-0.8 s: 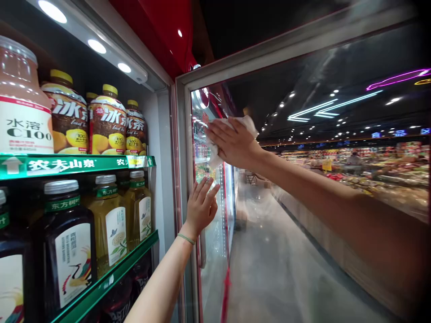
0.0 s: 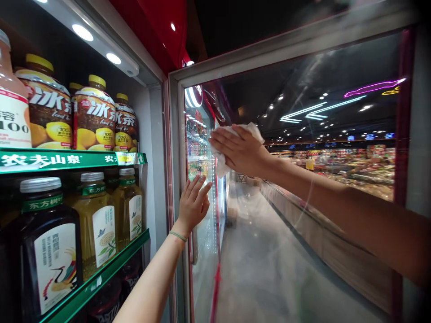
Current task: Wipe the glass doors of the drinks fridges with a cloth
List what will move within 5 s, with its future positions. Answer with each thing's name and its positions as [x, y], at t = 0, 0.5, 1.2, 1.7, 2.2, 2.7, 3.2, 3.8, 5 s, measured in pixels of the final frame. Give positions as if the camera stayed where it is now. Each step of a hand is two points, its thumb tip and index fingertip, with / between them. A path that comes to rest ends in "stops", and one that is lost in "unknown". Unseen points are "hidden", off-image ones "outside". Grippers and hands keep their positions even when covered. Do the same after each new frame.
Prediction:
white cloth: [237, 147] [247, 159] [262, 167] [301, 175] [305, 181] [370, 179] [368, 198] [306, 205] [243, 179]
left hand: [204, 195]/[213, 183] [204, 195]/[213, 183] [204, 196]/[213, 183] [205, 195]/[214, 183] [206, 195]/[215, 183] [206, 195]/[215, 183] [206, 195]/[215, 182] [206, 195]/[215, 182] [200, 221]/[208, 209]
right hand: [225, 151]/[209, 132] [235, 166]/[219, 150] [248, 178]/[234, 158] [281, 182]/[274, 159] [292, 183]/[288, 159] [337, 180]/[351, 150] [338, 203]/[348, 176] [288, 218]/[283, 195] [230, 190]/[215, 175]

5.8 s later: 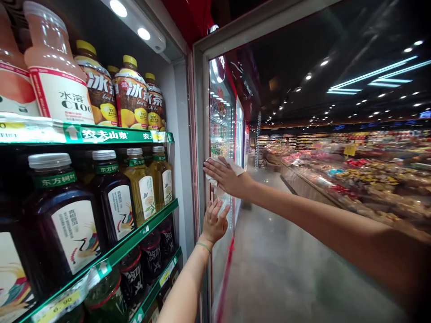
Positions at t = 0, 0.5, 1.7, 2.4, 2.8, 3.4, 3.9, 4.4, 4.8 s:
white cloth: [226, 172] [226, 176] [280, 216] [360, 225] [388, 244] [378, 261] [300, 239] [253, 236] [235, 232]
left hand: [222, 217]/[229, 208] [222, 216]/[229, 208] [226, 219]/[229, 208] [227, 218]/[226, 207] [248, 220]/[246, 205] [255, 235]/[246, 215] [241, 241]/[238, 223] [221, 247]/[220, 232] [208, 253]/[211, 244]
right hand: [216, 175]/[204, 163] [217, 184]/[204, 171] [270, 212]/[253, 200] [325, 228]/[320, 207] [363, 240]/[384, 218] [340, 255]/[372, 242] [284, 240]/[289, 222] [244, 232]/[234, 219] [227, 227]/[213, 218]

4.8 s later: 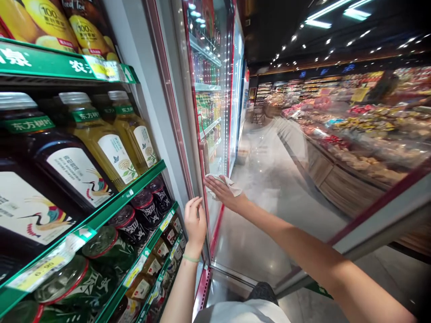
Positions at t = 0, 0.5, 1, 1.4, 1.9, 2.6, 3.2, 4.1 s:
white cloth: [225, 187] [216, 193] [237, 216] [264, 214] [301, 220] [307, 218] [284, 226] [280, 248]
left hand: [199, 206]/[202, 199] [191, 214]/[195, 207] [200, 212]/[204, 206] [222, 206]/[220, 195] [243, 208]/[237, 191] [236, 210]/[228, 198] [231, 217]/[230, 212] unknown
right hand: [217, 183]/[203, 176] [212, 195]/[197, 187] [237, 217]/[217, 213] [259, 214]/[241, 203] [294, 221]/[291, 206] [293, 218]/[290, 206] [280, 224]/[289, 218] [274, 246]/[281, 245]

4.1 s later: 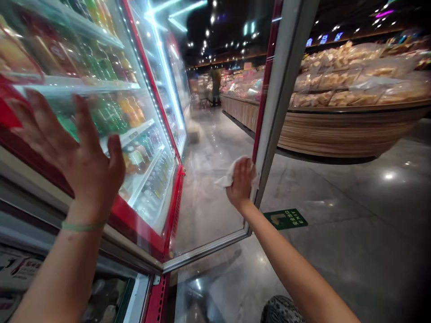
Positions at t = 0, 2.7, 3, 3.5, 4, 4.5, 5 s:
white cloth: [238, 173] [236, 217] [227, 215] [226, 210] [205, 224] [212, 215] [211, 205]
right hand: [231, 179]/[236, 163] [228, 219]/[242, 215] [222, 217]/[235, 210] [219, 216]/[232, 207] [205, 223]/[204, 216] [207, 216]/[205, 210] [205, 211]/[206, 202]

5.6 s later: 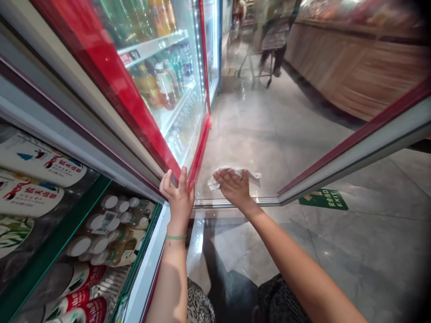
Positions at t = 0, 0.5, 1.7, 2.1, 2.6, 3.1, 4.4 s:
white cloth: [232, 179] [221, 192] [243, 202] [256, 193] [255, 189] [256, 190] [212, 195]
left hand: [193, 183]/[185, 169] [182, 190]/[182, 172] [209, 207]/[210, 194] [210, 206]/[211, 193] [210, 207]/[212, 193] [211, 207]/[211, 192] [182, 194]/[190, 181]
right hand: [226, 181]/[212, 173] [219, 196]/[203, 192] [240, 201]/[232, 194] [247, 200]/[237, 192] [243, 197]/[231, 192] [246, 195]/[233, 189] [211, 199]/[199, 196]

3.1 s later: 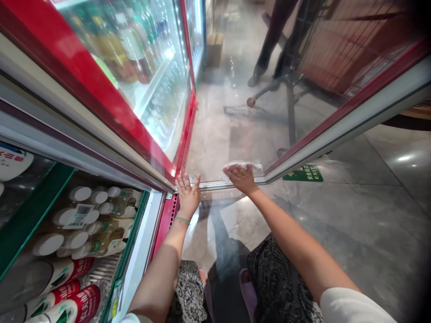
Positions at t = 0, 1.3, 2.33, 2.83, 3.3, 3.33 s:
white cloth: [242, 170] [198, 178] [194, 176] [230, 167] [268, 163] [274, 163]
left hand: [198, 190]/[198, 175] [164, 179]/[171, 163] [167, 176]/[172, 157] [189, 174]/[173, 150] [206, 176]/[176, 152] [207, 176]/[176, 153]
right hand: [233, 175]/[220, 170] [198, 181]/[185, 180] [183, 184]/[178, 178] [220, 173]/[204, 168] [250, 168]/[237, 159] [254, 167]/[244, 155]

